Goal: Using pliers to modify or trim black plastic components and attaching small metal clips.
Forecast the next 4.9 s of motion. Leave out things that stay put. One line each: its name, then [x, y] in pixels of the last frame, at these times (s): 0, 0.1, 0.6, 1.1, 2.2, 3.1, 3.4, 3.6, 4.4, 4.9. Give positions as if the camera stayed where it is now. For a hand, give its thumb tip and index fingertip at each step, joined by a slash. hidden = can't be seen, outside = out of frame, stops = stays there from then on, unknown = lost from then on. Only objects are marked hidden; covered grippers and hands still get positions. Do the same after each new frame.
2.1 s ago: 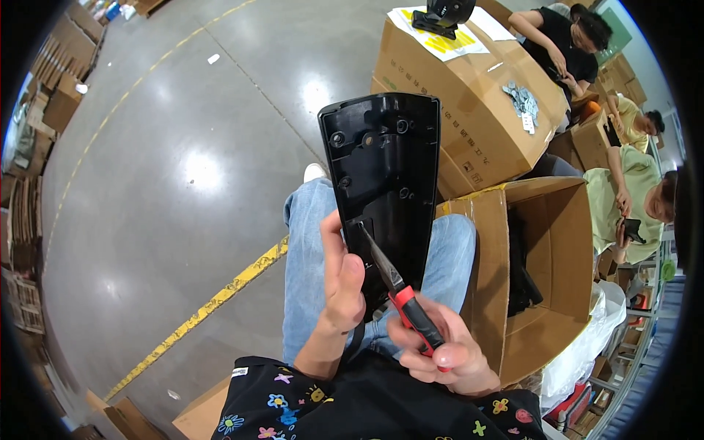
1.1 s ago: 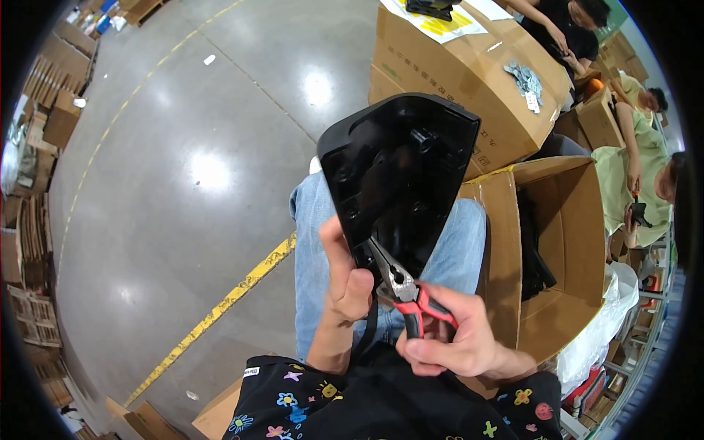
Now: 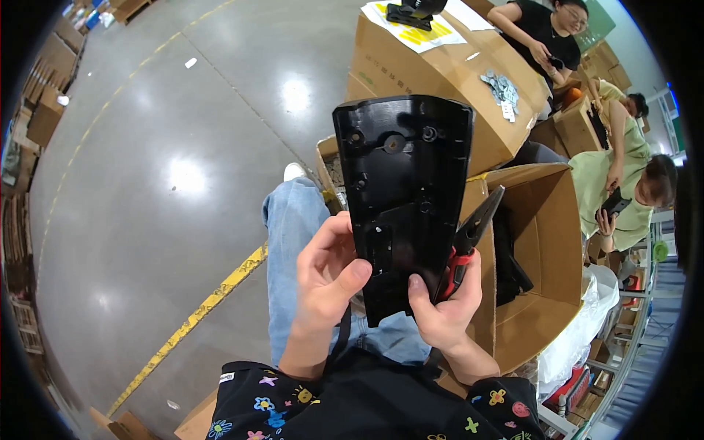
red and black needle-nose pliers: [462, 249] [466, 252] [468, 257] [465, 255] [489, 89] hidden hidden hidden hidden hidden
long black plastic housing: [403, 207] [410, 208] [419, 218] [418, 218] [494, 71] [539, 68] [539, 68] [539, 68] hidden hidden
long black plastic housing: hidden hidden hidden hidden hidden hidden hidden hidden [465, 147] [307, 110]
left hand: [368, 264]/[364, 222] [375, 263]/[359, 216] [382, 273]/[342, 231] [386, 282]/[352, 225] [360, 210]/[358, 193] [332, 203]/[337, 215] [311, 207]/[316, 213] [313, 205]/[320, 210] [458, 191]/[445, 137] [310, 104]/[327, 102]
right hand: [409, 278]/[442, 233] [417, 280]/[450, 236] [421, 290]/[449, 244] [423, 291]/[447, 243] [476, 84]/[487, 90] [436, 297]/[448, 290] [431, 289]/[449, 284] [433, 285]/[442, 280] [481, 152]/[485, 136] [365, 177]/[369, 175]

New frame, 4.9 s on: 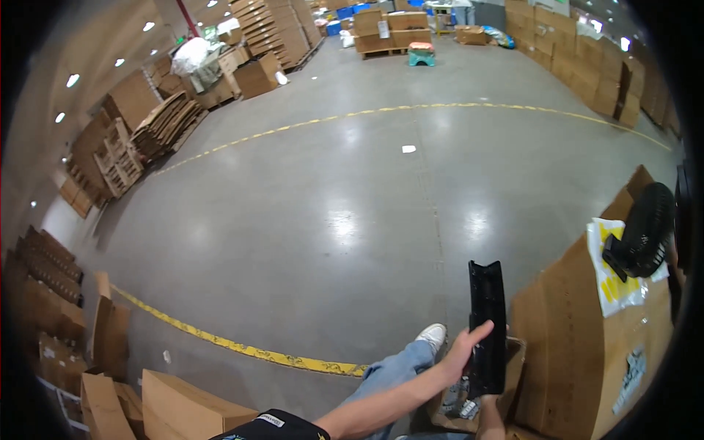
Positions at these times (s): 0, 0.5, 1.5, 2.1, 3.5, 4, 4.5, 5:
long black plastic housing: [487, 327] [504, 338] [506, 353] outside outside outside outside outside
left hand: [494, 327]/[507, 329] [506, 368]/[509, 344] [511, 358]/[513, 353] outside outside outside outside outside
right hand: [482, 374]/[488, 373] [457, 395]/[468, 392] [475, 368]/[488, 364] outside outside outside outside outside

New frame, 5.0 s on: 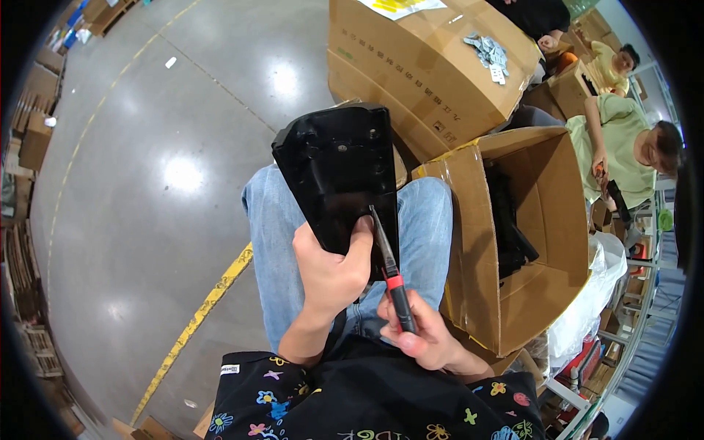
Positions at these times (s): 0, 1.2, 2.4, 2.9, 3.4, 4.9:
red and black needle-nose pliers: [394, 279] [404, 272] [510, 194] [500, 196] [387, 270] [393, 281]
long black plastic housing: [344, 192] [352, 195] [375, 194] [375, 208] [372, 186] [380, 190]
left hand: [362, 220]/[363, 213] [370, 220]/[362, 208] [334, 239]/[359, 190] [339, 215]/[368, 175] [321, 214]/[362, 171] [335, 229]/[346, 181]
right hand: [392, 341]/[384, 314] [398, 306]/[392, 271] [469, 239]/[497, 186] [526, 259]/[489, 231] [469, 350]/[381, 319] [417, 335]/[405, 317]

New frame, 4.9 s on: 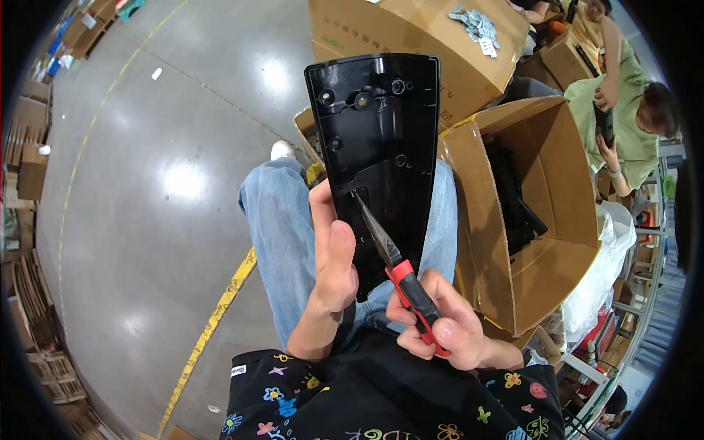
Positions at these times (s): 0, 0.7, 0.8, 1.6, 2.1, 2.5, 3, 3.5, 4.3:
red and black needle-nose pliers: [400, 271] [395, 299] [391, 301] [410, 239] [448, 198] [446, 214] [470, 216] [465, 209] [465, 33]
long black plastic housing: [378, 176] [367, 184] [363, 187] [351, 174] [315, 169] [368, 168] [379, 163] [382, 164] [434, 22]
left hand: [334, 222]/[343, 170] [338, 254]/[357, 193] [337, 256]/[356, 195] [327, 248]/[311, 178] [278, 214]/[317, 163] [327, 198]/[346, 165] [386, 226]/[367, 174] [381, 230]/[356, 169] [346, 178]/[340, 160]
right hand: [429, 325]/[415, 307] [423, 306]/[345, 310] [419, 303]/[345, 310] [440, 250]/[425, 217] [450, 207]/[443, 175] [399, 256]/[432, 199] [427, 252]/[458, 197] [422, 246]/[452, 193] [441, 31]/[453, 36]

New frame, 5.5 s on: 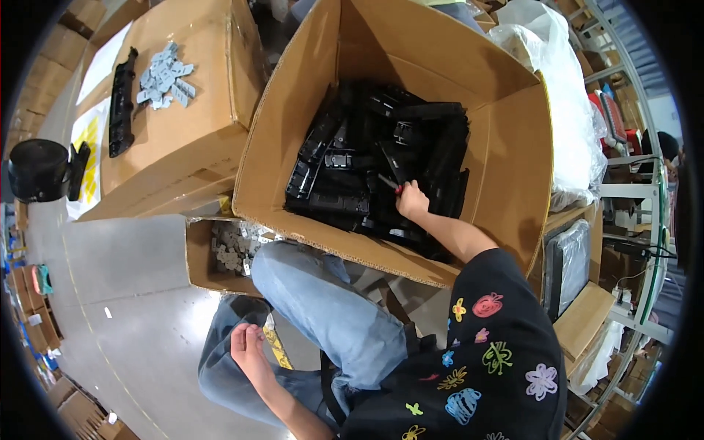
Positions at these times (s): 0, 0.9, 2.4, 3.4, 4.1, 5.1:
red and black needle-nose pliers: [399, 185] [218, 254] [244, 320] [286, 425] [302, 421] [284, 416]
long black plastic housing: hidden [157, 358] [195, 398] [278, 437] outside [222, 393]
small silver metal clip plate: hidden hidden [232, 331] outside [278, 432] hidden
left hand: [249, 327]/[248, 324] [150, 358]/[151, 343] [212, 392]/[197, 386] [266, 430]/[284, 423] outside/[282, 427] [237, 396]/[231, 392]
right hand: [402, 197]/[407, 190] [220, 261]/[232, 253] [227, 333]/[221, 311] [293, 437]/[281, 436] [294, 422]/[278, 428] outside/[316, 424]

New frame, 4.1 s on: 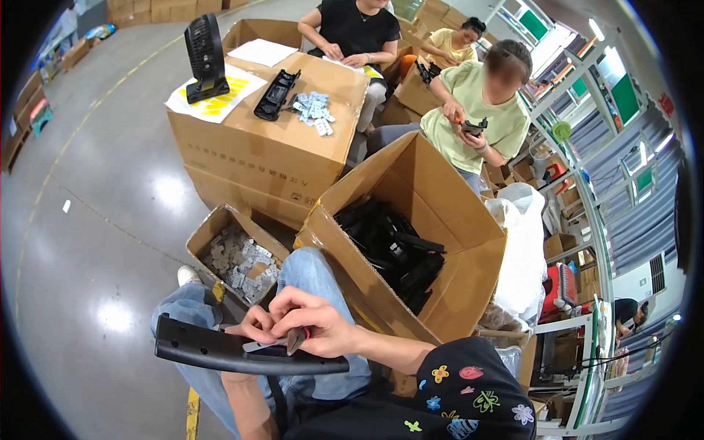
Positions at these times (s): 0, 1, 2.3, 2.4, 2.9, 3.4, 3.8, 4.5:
red and black needle-nose pliers: [299, 335] [265, 344] [282, 351] [281, 350] [279, 367] [274, 362] [267, 324] [273, 314]
long black plastic housing: [248, 352] [210, 302] [213, 310] [211, 309] [205, 323] [201, 324] [196, 307] [171, 311]
left hand: [259, 354]/[270, 340] [225, 311]/[222, 304] [235, 323]/[230, 317] [234, 323]/[229, 316] [235, 332]/[215, 318] [226, 333]/[216, 326] [216, 323]/[207, 319] [182, 322]/[175, 322]
right hand: [281, 344]/[275, 333] [303, 393]/[282, 373] [306, 390]/[303, 368] [308, 386]/[287, 357] [304, 377]/[260, 375] [285, 377]/[263, 373] [283, 332]/[265, 314] [289, 321]/[274, 299]

